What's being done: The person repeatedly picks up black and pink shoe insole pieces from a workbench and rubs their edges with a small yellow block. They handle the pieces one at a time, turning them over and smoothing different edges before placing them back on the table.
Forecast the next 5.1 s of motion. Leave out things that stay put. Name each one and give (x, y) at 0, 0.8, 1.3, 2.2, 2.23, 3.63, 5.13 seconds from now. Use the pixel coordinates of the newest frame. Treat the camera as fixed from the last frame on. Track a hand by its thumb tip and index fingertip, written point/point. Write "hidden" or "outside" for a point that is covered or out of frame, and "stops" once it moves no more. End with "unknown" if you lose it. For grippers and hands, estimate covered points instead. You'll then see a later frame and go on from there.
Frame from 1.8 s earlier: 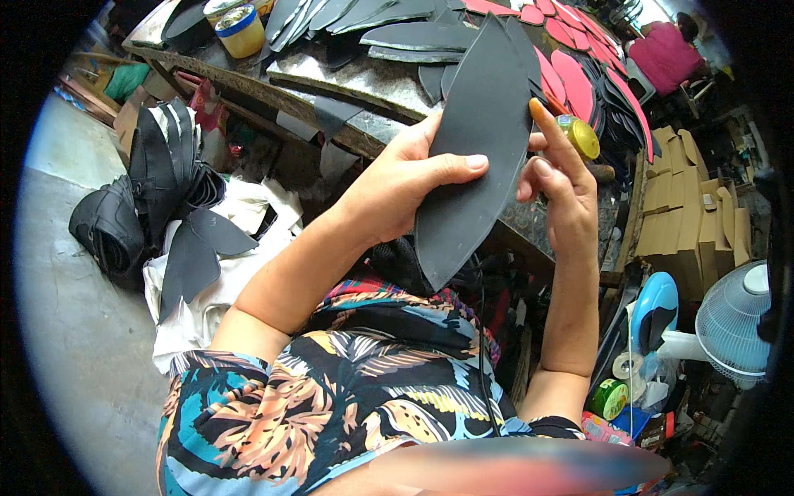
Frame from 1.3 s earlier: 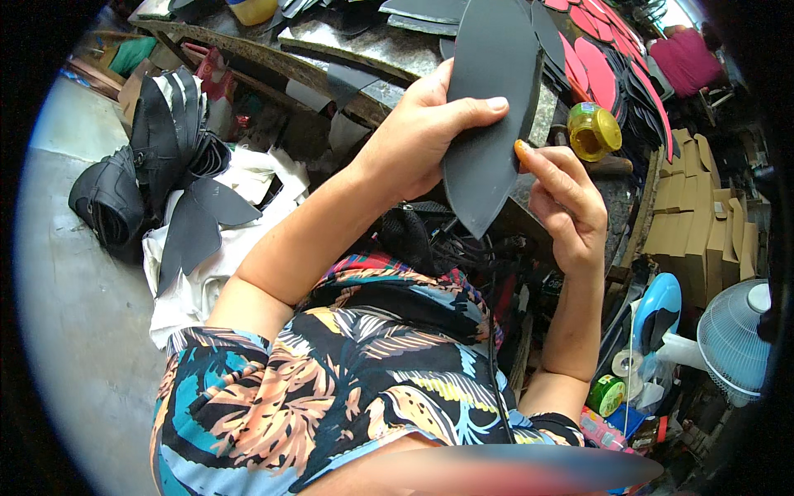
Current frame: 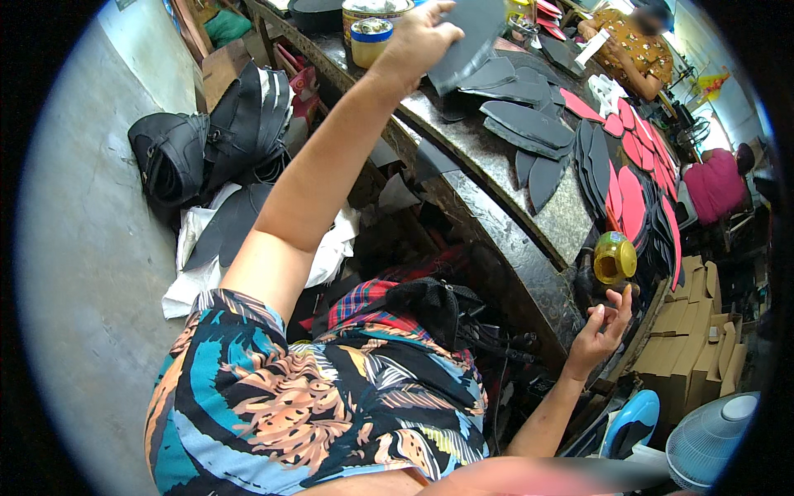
black leaf-shaped shoe piece: (598, 161) (598, 161) (598, 161) (598, 161) (598, 161) (538, 222) (542, 144)
left hand: (462, 33)/(463, 7) (540, 123)/(553, 101) (533, 160)/(538, 133) (532, 162)/(535, 140) (532, 162)/(535, 140) (543, 247)/(552, 231) (535, 156)/(537, 126)
right hand: (601, 309)/(628, 287) (606, 299)/(621, 276) (576, 278)/(602, 266) (601, 180)/(606, 136) (596, 186)/(599, 138) (594, 245)/(592, 190) (590, 306)/(600, 281)

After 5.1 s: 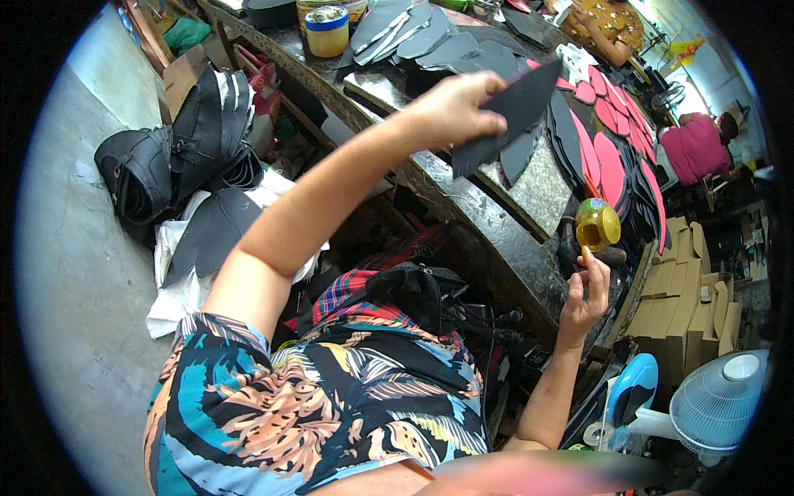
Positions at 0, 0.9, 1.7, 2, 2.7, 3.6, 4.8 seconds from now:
stack of black and pink shoe pieces: (564, 134) (559, 122) (592, 147) (592, 145) (533, 170) stops
black shoe piece with white number: hidden hidden hidden hidden (552, 171) (556, 177) (546, 190)
left hand: (504, 128)/(504, 97) (563, 175)/(575, 166) (584, 23)/(604, 15) (551, 116)/(552, 91) (532, 217)/(528, 216) (529, 217)/(528, 220) (527, 210)/(534, 189)
right hand: (576, 276)/(584, 250) (573, 267)/(598, 243) (571, 212)/(652, 164) (579, 199)/(634, 157) (530, 231)/(580, 184) (539, 210)/(576, 166) (561, 218)/(587, 178)

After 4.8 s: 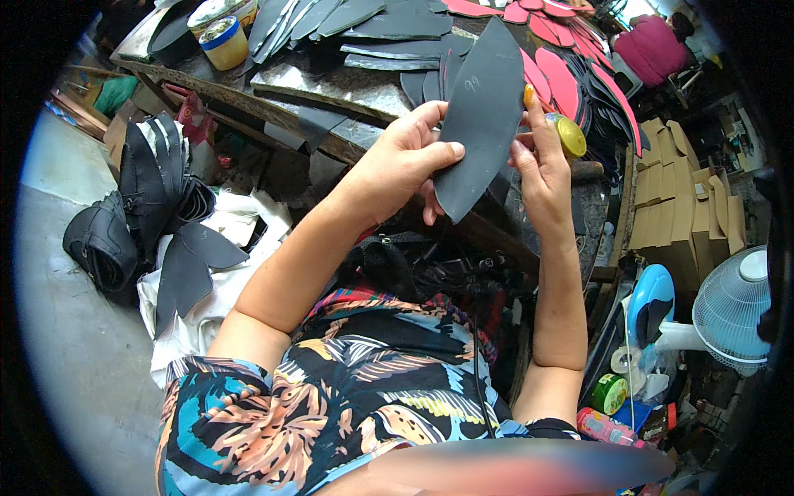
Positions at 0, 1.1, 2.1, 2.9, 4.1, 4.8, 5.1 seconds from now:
black shoe piece with white number: (481, 119) (481, 113) (457, 75) hidden hidden hidden hidden
black leaf-shaped shoe piece: hidden hidden hidden (495, 127) (463, 124) (475, 140) (473, 132)
left hand: (464, 147)/(470, 123) (464, 136)/(476, 108) (457, 109)/(460, 82) (390, 42)/(376, 28) (478, 136)/(481, 141) (466, 168)/(476, 142) (465, 147)/(477, 129)
right hand: (512, 144)/(528, 94) (513, 159)/(509, 134) (523, 189)/(494, 169) (559, 196)/(566, 173) (482, 204)/(498, 143) (520, 154)/(523, 107) (513, 162)/(509, 124)

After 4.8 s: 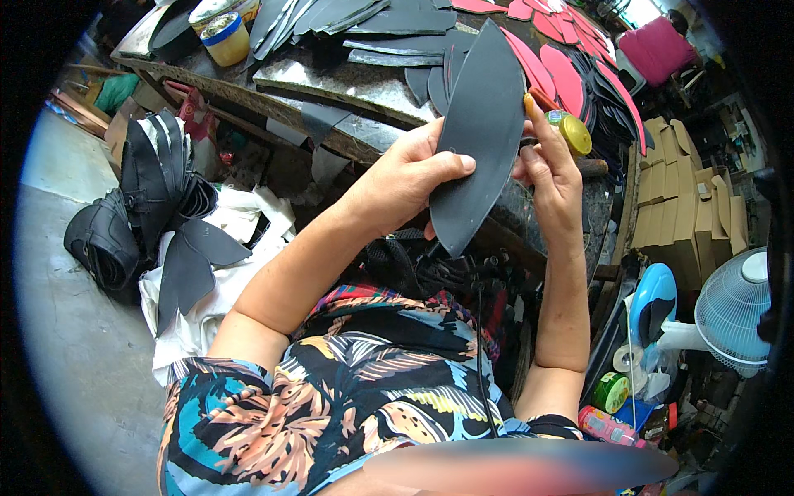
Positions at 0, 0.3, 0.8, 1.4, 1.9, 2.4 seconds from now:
black leaf-shaped shoe piece: (479, 136) (477, 128) (466, 106) (446, 91) (379, 33) hidden
left hand: (471, 164)/(481, 138) (470, 144)/(481, 125) (462, 111)/(471, 103) (448, 101)/(454, 88) (369, 46)/(369, 22) (405, 72)/(394, 61)
right hand: (524, 151)/(527, 103) (518, 159)/(514, 121) (507, 187)/(487, 164) (548, 186)/(532, 159) (554, 187)/(562, 159) (569, 188)/(577, 163)

